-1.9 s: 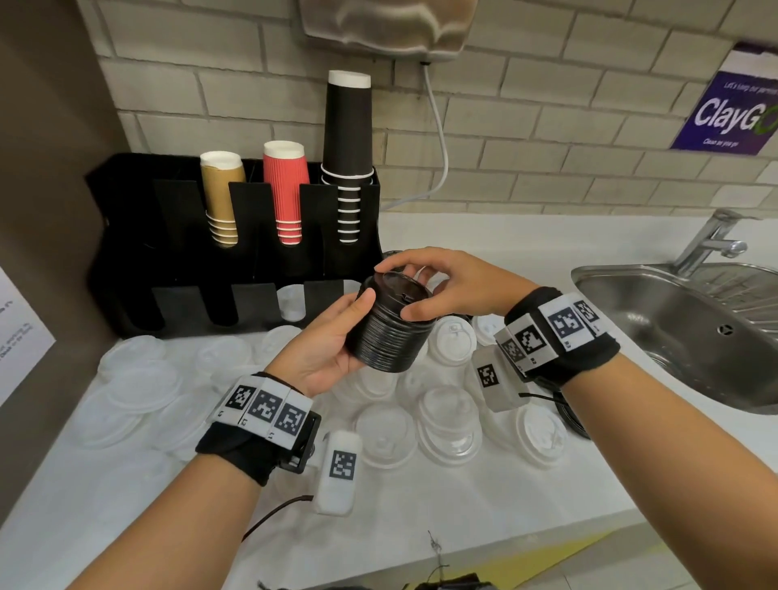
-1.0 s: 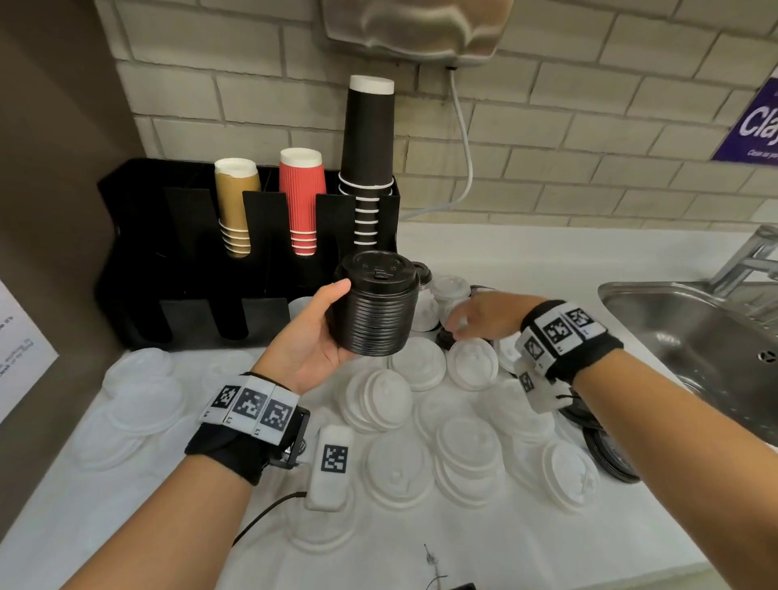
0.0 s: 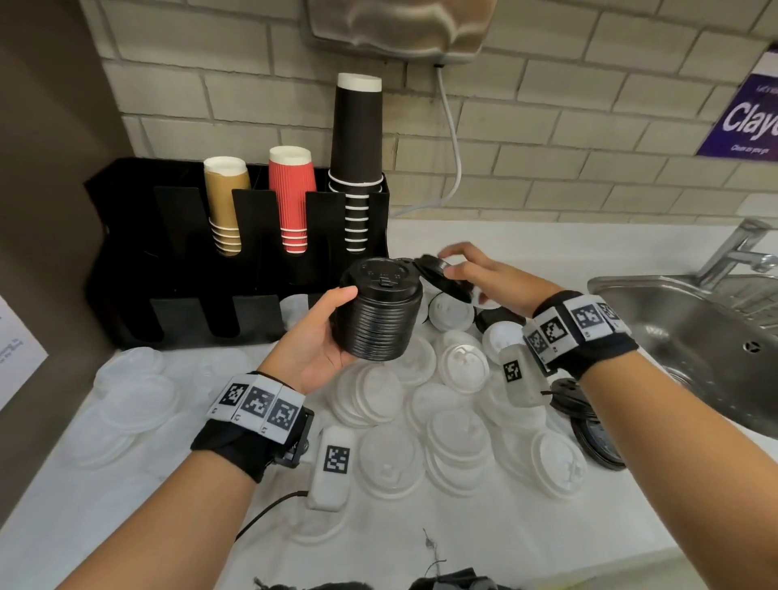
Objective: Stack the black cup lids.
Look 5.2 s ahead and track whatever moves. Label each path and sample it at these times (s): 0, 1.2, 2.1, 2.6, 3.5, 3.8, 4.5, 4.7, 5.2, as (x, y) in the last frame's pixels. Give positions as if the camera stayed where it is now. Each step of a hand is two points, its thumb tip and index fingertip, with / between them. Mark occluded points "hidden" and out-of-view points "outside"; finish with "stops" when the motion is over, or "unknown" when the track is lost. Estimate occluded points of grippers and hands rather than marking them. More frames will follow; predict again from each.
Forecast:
stack of black cup lids: (378, 311) (445, 329) (450, 338) (462, 369) (454, 352) (461, 355) (465, 370) (464, 370) (457, 354)
black cup lid: (442, 277) (462, 293) (469, 303) hidden hidden hidden hidden hidden hidden
black cup lid: (599, 443) (599, 443) (615, 380) (503, 333) (470, 310) (479, 315) hidden hidden hidden
black cup lid: (571, 398) (571, 398) (571, 398) (571, 398) (571, 398) (574, 408) (508, 314) (489, 322) (477, 310)
left hand: (355, 288)/(376, 286) (415, 293)/(455, 297) (425, 303)/(452, 305) (446, 331)/(461, 333) (423, 319)/(456, 321) (429, 323)/(460, 325) (439, 332)/(466, 340) (440, 336)/(466, 343) (435, 321)/(454, 327)
right hand: (445, 270)/(437, 262) (580, 392)/(615, 386) (592, 392)/(614, 338) (503, 341)/(476, 293) (575, 388)/(595, 380) (556, 408)/(574, 387) (523, 324)/(495, 283) (491, 338)/(468, 293) (478, 332)/(457, 281)

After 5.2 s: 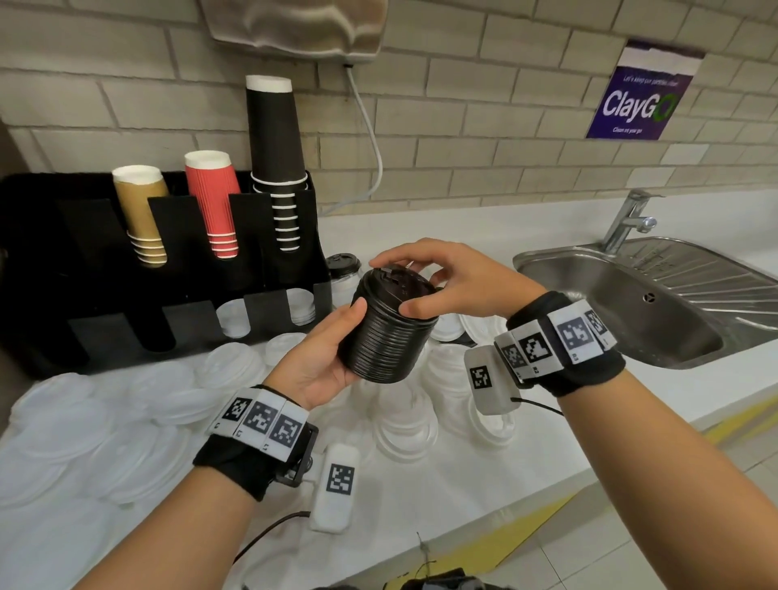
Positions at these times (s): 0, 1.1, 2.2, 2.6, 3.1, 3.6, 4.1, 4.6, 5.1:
stack of black cup lids: (387, 328) (350, 308) (340, 306) (349, 315) (345, 321) (326, 321) (284, 321) (300, 290) (323, 284)
black cup lid: (401, 287) (357, 268) (346, 266) (353, 275) hidden hidden hidden hidden hidden
black cup lid: hidden (457, 333) (445, 302) (405, 258) (357, 281) (333, 279) (285, 276) (299, 249) (321, 246)
left hand: (361, 300)/(383, 305) (311, 288)/(347, 288) (303, 286)/(337, 284) (318, 287)/(354, 293) (322, 300)/(343, 310) (298, 297)/(321, 301) (242, 286)/(285, 291) (263, 261)/(304, 263) (292, 257)/(324, 258)
right hand: (399, 305)/(374, 260) (430, 339)/(430, 302) (437, 312)/(444, 272) (414, 263)/(400, 229) (366, 290)/(334, 255) (340, 293)/(307, 255) (289, 293)/(255, 252) (358, 219)/(351, 211) (428, 320)/(405, 292)

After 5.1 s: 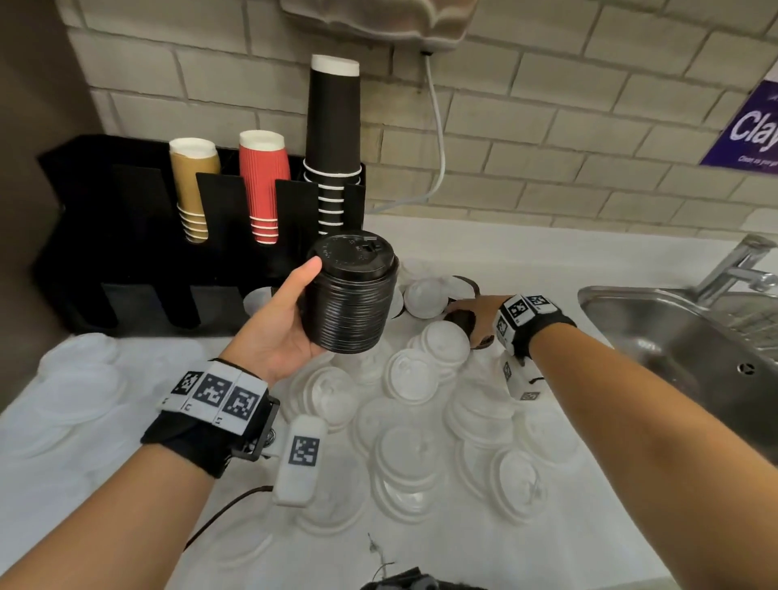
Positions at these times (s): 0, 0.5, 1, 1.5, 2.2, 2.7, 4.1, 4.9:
stack of black cup lids: (349, 296) (363, 304) (367, 316) (353, 316) (288, 269) (287, 270) (272, 264) (293, 271)
black cup lid: (354, 253) (371, 262) hidden hidden hidden hidden hidden hidden
black cup lid: (464, 325) (450, 258) (375, 265) (359, 270) (279, 217) (279, 219) (262, 211) (286, 222)
black cup lid: hidden hidden hidden hidden hidden hidden (385, 305) (391, 268)
left hand: (319, 261)/(356, 267) (335, 273)/(371, 280) (341, 283)/(379, 288) (322, 280)/(360, 284) (248, 236)/(298, 243) (250, 241)/(297, 247) (235, 234)/(280, 237) (258, 242)/(301, 247)
right hand: (465, 349)/(446, 311) (446, 249)/(435, 236) (382, 280)/(358, 242) (363, 294)/(340, 254) (375, 316)/(374, 281) (367, 313)/(365, 271) (390, 295)/(376, 283) (387, 268)/(387, 248)

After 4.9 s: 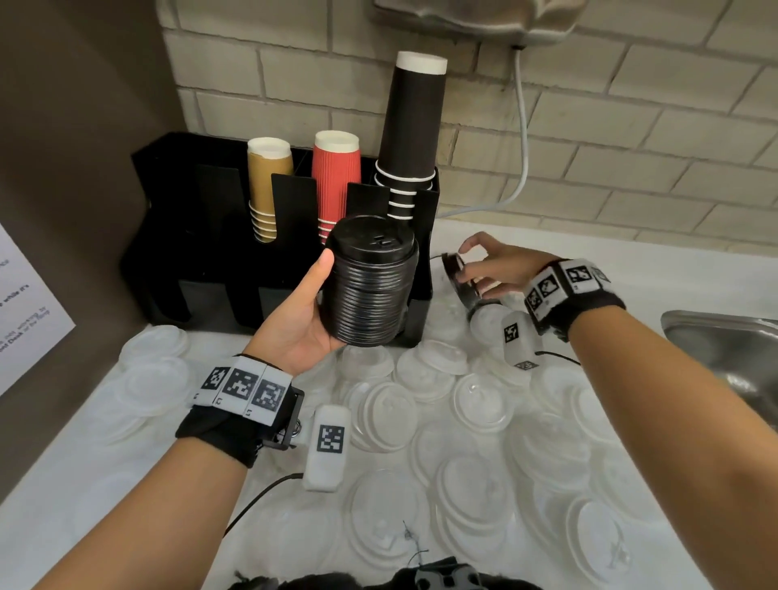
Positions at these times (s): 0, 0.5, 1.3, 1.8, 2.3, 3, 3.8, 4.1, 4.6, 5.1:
stack of black cup lids: (368, 283) (410, 323) (399, 285) (392, 280) (392, 283) (407, 314) (411, 293) (409, 284) (401, 282) (401, 283)
black cup lid: (461, 281) (441, 272) (408, 235) (399, 233) (400, 238) hidden hidden hidden hidden hidden
black cup lid: hidden hidden (490, 308) (495, 316) (486, 315) (445, 266) (423, 245) (420, 236) (411, 237) (412, 236)
black cup lid: hidden hidden (528, 296) (528, 296) (528, 296) (528, 296) (528, 296) (528, 296) (520, 295) (539, 231)
left hand: (337, 252)/(376, 258) (389, 288)/(412, 292) (368, 257)/(407, 259) (359, 253)/(396, 256) (358, 257)/(390, 260) (380, 283)/(402, 289) (381, 271)/(412, 274) (382, 261)/(414, 266) (370, 262)/(401, 264) (371, 263)/(402, 266)
right hand: (457, 280)/(458, 259) (443, 282)/(428, 245) (527, 225)/(509, 230) (496, 301)/(480, 295) (488, 332)/(467, 302) (450, 277)/(427, 232) (509, 204)/(491, 203) (525, 290)/(532, 289) (504, 305)/(516, 290) (549, 214)/(555, 224)

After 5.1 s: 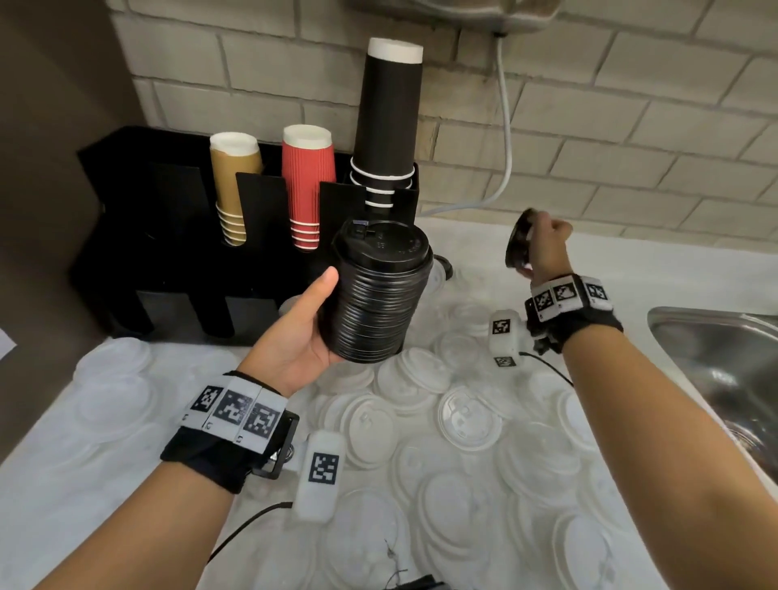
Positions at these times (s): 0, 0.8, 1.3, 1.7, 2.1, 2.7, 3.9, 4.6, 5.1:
stack of black cup lids: (374, 293) (399, 315) (398, 312) (387, 300) (352, 263) (345, 245) (383, 326) (370, 341) (242, 374)
black cup lid: (520, 240) (364, 297) (361, 283) (375, 253) (350, 200) (350, 181) (339, 327) hidden hidden
black cup lid: (441, 266) (441, 266) (441, 266) (441, 266) (441, 266) (426, 255) hidden hidden hidden
left hand: (340, 272)/(376, 273) (367, 293)/(387, 292) (363, 288)/(385, 291) (350, 281)/(388, 281) (306, 240)/(351, 241) (305, 229)/(339, 232) (343, 306)/(376, 309) (330, 321)/(372, 311) (173, 316)/(263, 326)
right hand: (534, 213)/(540, 222) (418, 279)/(395, 232) (410, 289)/(382, 232) (425, 217)/(399, 190) (437, 271)/(441, 262) (422, 278)/(422, 264) (452, 232)/(424, 211) (372, 304)/(381, 274) (228, 339)/(197, 317)

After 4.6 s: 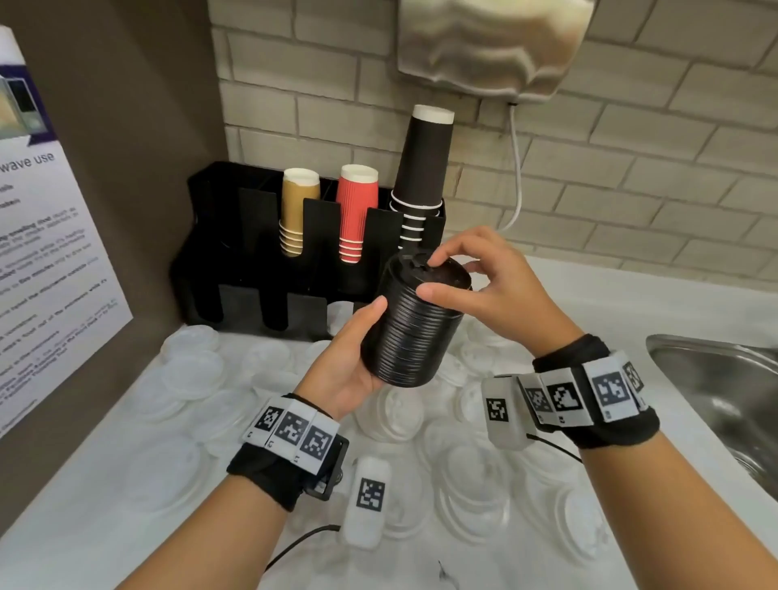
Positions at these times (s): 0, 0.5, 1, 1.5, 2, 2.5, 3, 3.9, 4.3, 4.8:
stack of black cup lids: (413, 320) (322, 335) (139, 279) (120, 276) (151, 261) (177, 259) (139, 236) (133, 285) (170, 367) (97, 446)
black cup lid: (429, 273) (315, 281) (136, 222) (117, 214) (148, 203) (173, 204) (130, 177) (118, 228) (169, 315) hidden
white cup lid: hidden hidden hidden hidden outside outside (317, 387) hidden hidden hidden
left hand: (387, 300)/(414, 301) (284, 286)/(331, 308) (102, 223)/(157, 257) (85, 217)/(139, 260) (107, 207)/(179, 244) (144, 207)/(202, 245) (76, 177)/(161, 219) (29, 239)/(136, 272) (114, 310)/(137, 301) (122, 345)/(84, 404)
right hand: (422, 284)/(427, 266) (321, 304)/(299, 289) (244, 352)/(244, 355) (174, 514)/(148, 486) (200, 502)/(193, 459) outside/(268, 577) (312, 419)/(294, 338) (209, 284)/(172, 306) (169, 397)/(206, 338) (74, 491)/(127, 409)

